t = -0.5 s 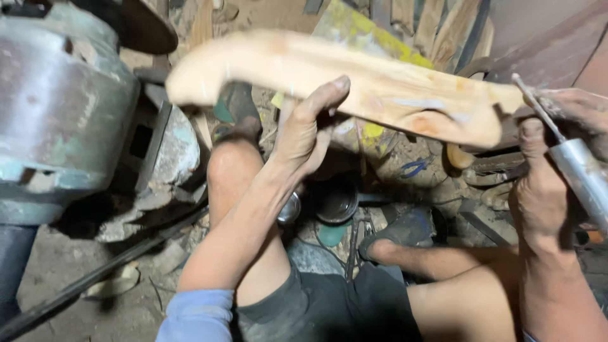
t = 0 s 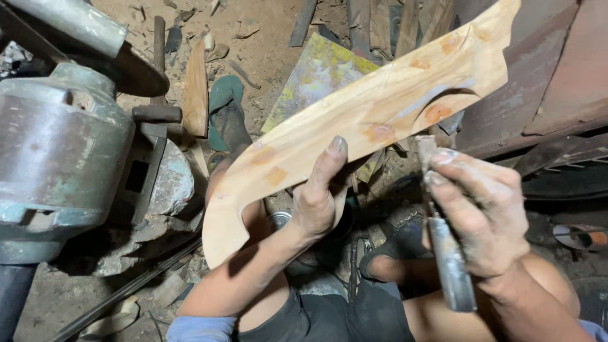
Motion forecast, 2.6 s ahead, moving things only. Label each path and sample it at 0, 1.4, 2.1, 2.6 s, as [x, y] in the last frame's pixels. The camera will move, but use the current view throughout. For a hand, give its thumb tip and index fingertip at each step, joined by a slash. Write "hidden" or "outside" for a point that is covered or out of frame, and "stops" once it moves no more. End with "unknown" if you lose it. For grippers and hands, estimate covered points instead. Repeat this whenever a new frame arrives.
curved light wooden board: [356, 119] [355, 138] [283, 90] [292, 104]
metal-handled putty scraper: [443, 228] [453, 206] [412, 139] [345, 171]
left hand: [338, 146]/[366, 129] [344, 158]/[370, 136] [279, 107]/[278, 94] [273, 101]/[262, 82]
right hand: [420, 197]/[438, 176] [431, 178]/[444, 154] [396, 152]/[398, 145] [333, 174]/[334, 166]

